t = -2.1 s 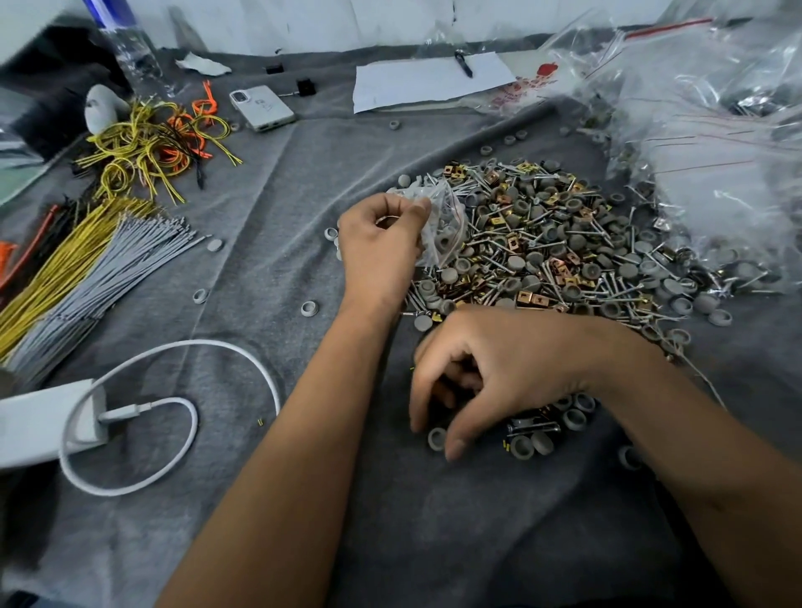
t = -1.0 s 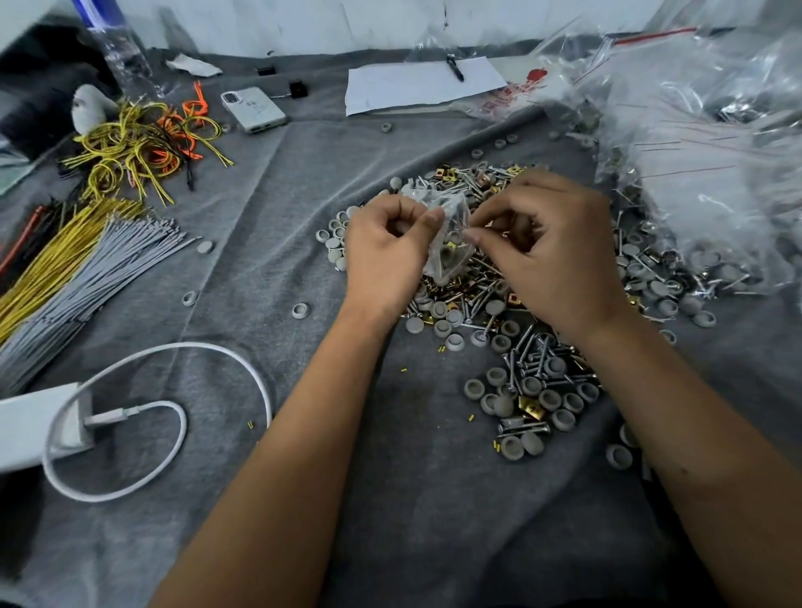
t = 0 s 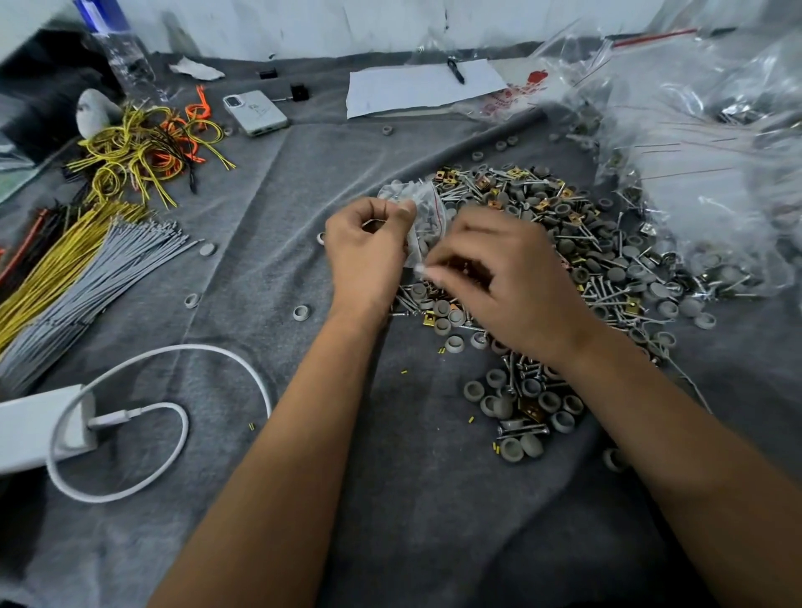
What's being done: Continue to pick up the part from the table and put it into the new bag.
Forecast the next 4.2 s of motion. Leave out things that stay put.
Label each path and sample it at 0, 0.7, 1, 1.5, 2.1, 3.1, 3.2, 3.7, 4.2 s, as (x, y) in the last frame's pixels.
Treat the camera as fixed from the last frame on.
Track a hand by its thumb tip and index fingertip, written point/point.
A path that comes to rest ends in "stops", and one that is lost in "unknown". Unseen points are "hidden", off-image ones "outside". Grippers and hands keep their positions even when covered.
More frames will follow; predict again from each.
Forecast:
small clear zip bag: (426, 222) (434, 229) (390, 205) (394, 211) (440, 240) (398, 219) (400, 219) (441, 234) (444, 238)
silver screw: hidden hidden (389, 316) (406, 264) hidden hidden hidden hidden hidden
silver screw: hidden hidden hidden hidden hidden (403, 315) (407, 294) hidden hidden
left hand: (407, 207)/(408, 223) (415, 208)/(415, 226) (368, 197)/(365, 218) (374, 198)/(370, 217) (438, 219)/(433, 239) (375, 199)/(377, 217) (376, 200)/(379, 218) (432, 217)/(426, 237) (436, 217)/(432, 236)
right hand: (426, 267)/(435, 263) (473, 223)/(478, 220) (409, 315)/(414, 287) (421, 267)/(429, 265) (458, 238)/(467, 230) (412, 315)/(422, 306) (419, 295)/(428, 290) (462, 235)/(453, 219) (448, 261)/(453, 248)

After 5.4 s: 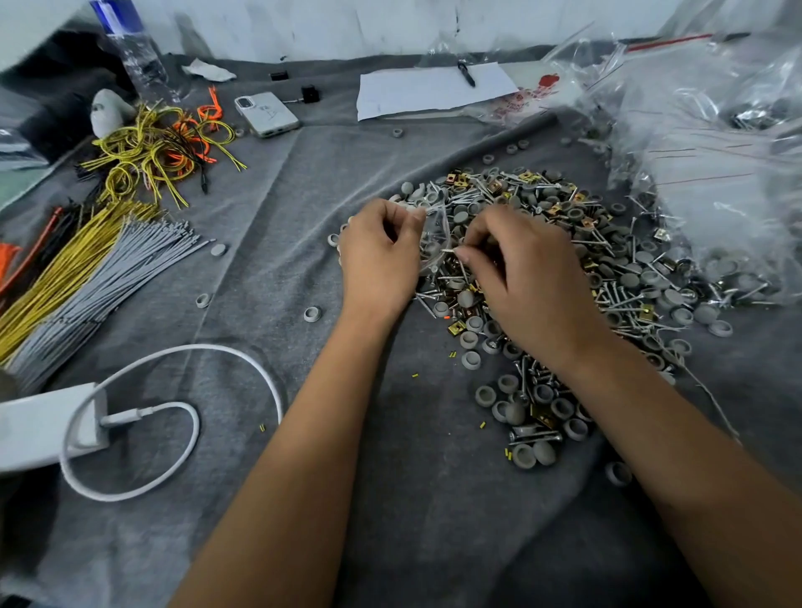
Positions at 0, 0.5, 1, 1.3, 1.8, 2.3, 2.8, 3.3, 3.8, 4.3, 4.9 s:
small clear zip bag: (434, 233) (454, 237) (459, 236) (446, 231) (421, 219) (423, 221) (423, 224) (450, 236) (443, 236) (424, 219) (440, 232)
left hand: (414, 209)/(411, 231) (446, 222)/(438, 234) (448, 218)/(445, 235) (426, 208)/(427, 222) (395, 197)/(401, 211) (399, 199)/(404, 215) (399, 199)/(404, 215) (436, 215)/(434, 231) (426, 210)/(427, 225) (398, 200)/(400, 219) (422, 205)/(423, 221)
right hand: (461, 246)/(470, 244) (467, 243)/(480, 237) (478, 229)/(490, 231) (473, 230)/(479, 227) (419, 318)/(440, 299) (426, 302)/(443, 294) (422, 306)/(434, 291) (473, 241)/(476, 229) (470, 236)/(479, 233) (411, 326)/(419, 310) (480, 224)/(470, 217)

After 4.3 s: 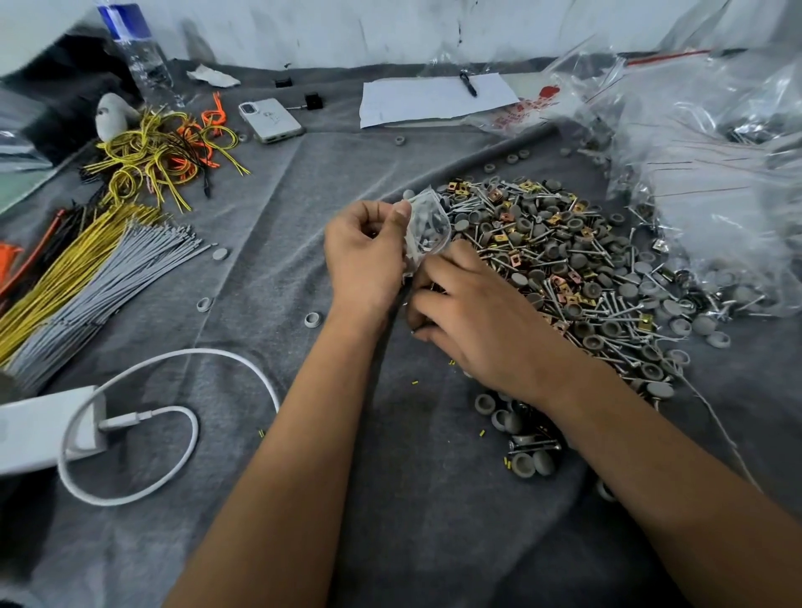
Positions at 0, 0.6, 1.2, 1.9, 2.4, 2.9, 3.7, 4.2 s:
small clear zip bag: (426, 227) (441, 240) (459, 245) (432, 229) (441, 233) (440, 232) (447, 236) (457, 240)
grey plastic cap: hidden (446, 335) (446, 335) (446, 335) (476, 263) hidden hidden hidden
left hand: (400, 207)/(402, 226) (424, 212)/(424, 228) (452, 223)/(448, 239) (403, 204)/(403, 222) (414, 207)/(416, 223) (414, 207)/(414, 225) (431, 212)/(427, 231) (450, 222)/(443, 238)
right hand: (412, 333)/(420, 317) (482, 233)/(472, 226) (466, 254)/(473, 244) (443, 359)/(454, 327) (469, 271)/(473, 262) (429, 334)/(443, 305) (469, 240)/(467, 244) (470, 261)/(465, 231)

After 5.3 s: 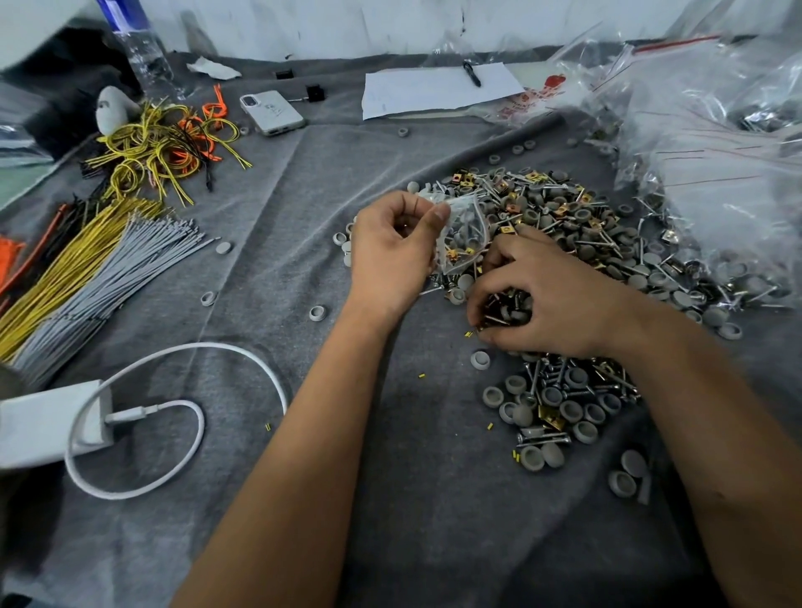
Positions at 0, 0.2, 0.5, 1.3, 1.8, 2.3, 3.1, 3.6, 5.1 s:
right hand: (475, 339)/(467, 321) (473, 336)/(477, 320) (494, 242)/(500, 229) (501, 230)/(507, 214) (464, 309)/(473, 290) (489, 240)/(487, 216) (488, 237)/(489, 223) (483, 259)/(486, 259) (509, 220)/(515, 214)

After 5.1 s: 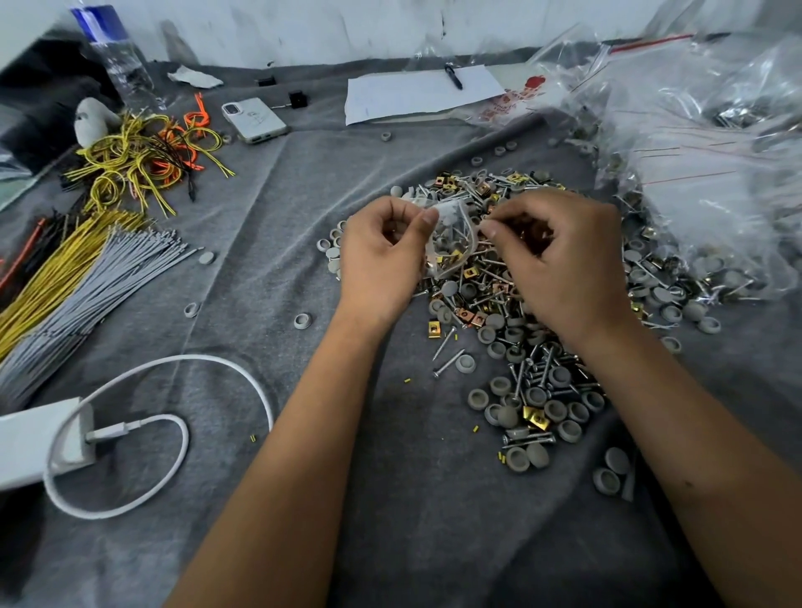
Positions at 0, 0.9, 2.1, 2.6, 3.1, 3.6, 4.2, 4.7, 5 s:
small clear zip bag: (449, 237) (453, 237) (438, 236) (438, 235) (438, 235) (450, 240) (456, 256) (451, 256) (459, 219)
left hand: (428, 213)/(424, 232) (436, 215)/(430, 234) (413, 210)/(413, 225) (414, 211)/(415, 225) (415, 210)/(413, 226) (436, 213)/(431, 230) (450, 232)/(443, 246) (452, 224)/(447, 239) (385, 180)/(440, 204)
right hand: (488, 223)/(494, 216) (489, 218)/(489, 218) (449, 326)/(455, 316) (445, 326)/(442, 301) (449, 316)/(452, 302) (470, 229)/(475, 220) (480, 246)/(474, 214) (475, 248)/(477, 237) (489, 175)/(488, 166)

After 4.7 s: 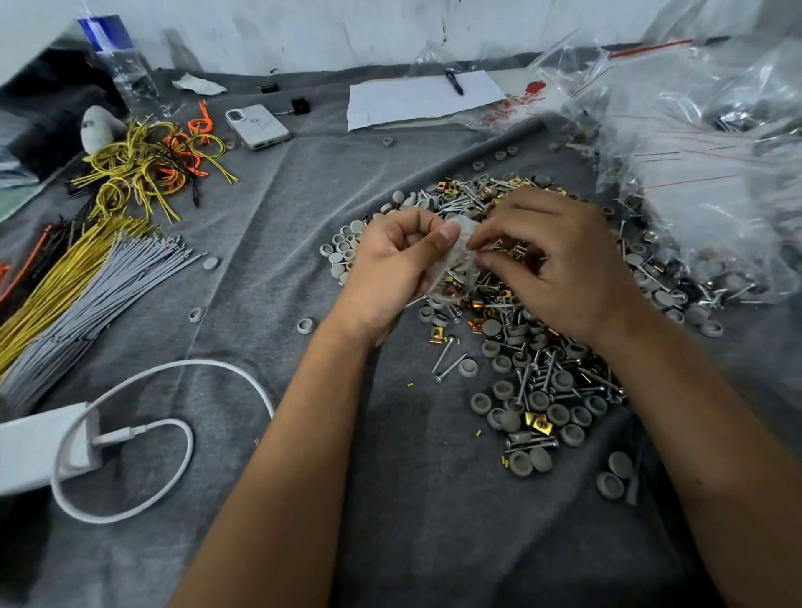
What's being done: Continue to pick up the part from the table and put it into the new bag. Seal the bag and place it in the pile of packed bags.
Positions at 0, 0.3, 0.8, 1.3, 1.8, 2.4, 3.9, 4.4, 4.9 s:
small clear zip bag: (454, 261) (461, 224) (487, 207) (494, 238) (470, 235) (481, 275) (488, 279) (486, 279) (493, 278)
left hand: (454, 230)/(449, 244) (388, 187)/(442, 210) (462, 227)/(479, 218) (468, 212)/(485, 232) (413, 192)/(426, 206) (436, 216)/(442, 223) (467, 235)/(469, 231) (466, 234)/(469, 232) (455, 227)/(458, 233)
right hand: (477, 253)/(479, 242) (490, 182)/(489, 172) (509, 127)/(512, 126) (511, 206)/(506, 211) (485, 252)/(485, 256) (518, 202)/(515, 208) (501, 205)/(495, 224) (487, 216)/(482, 216) (497, 216)/(491, 218)

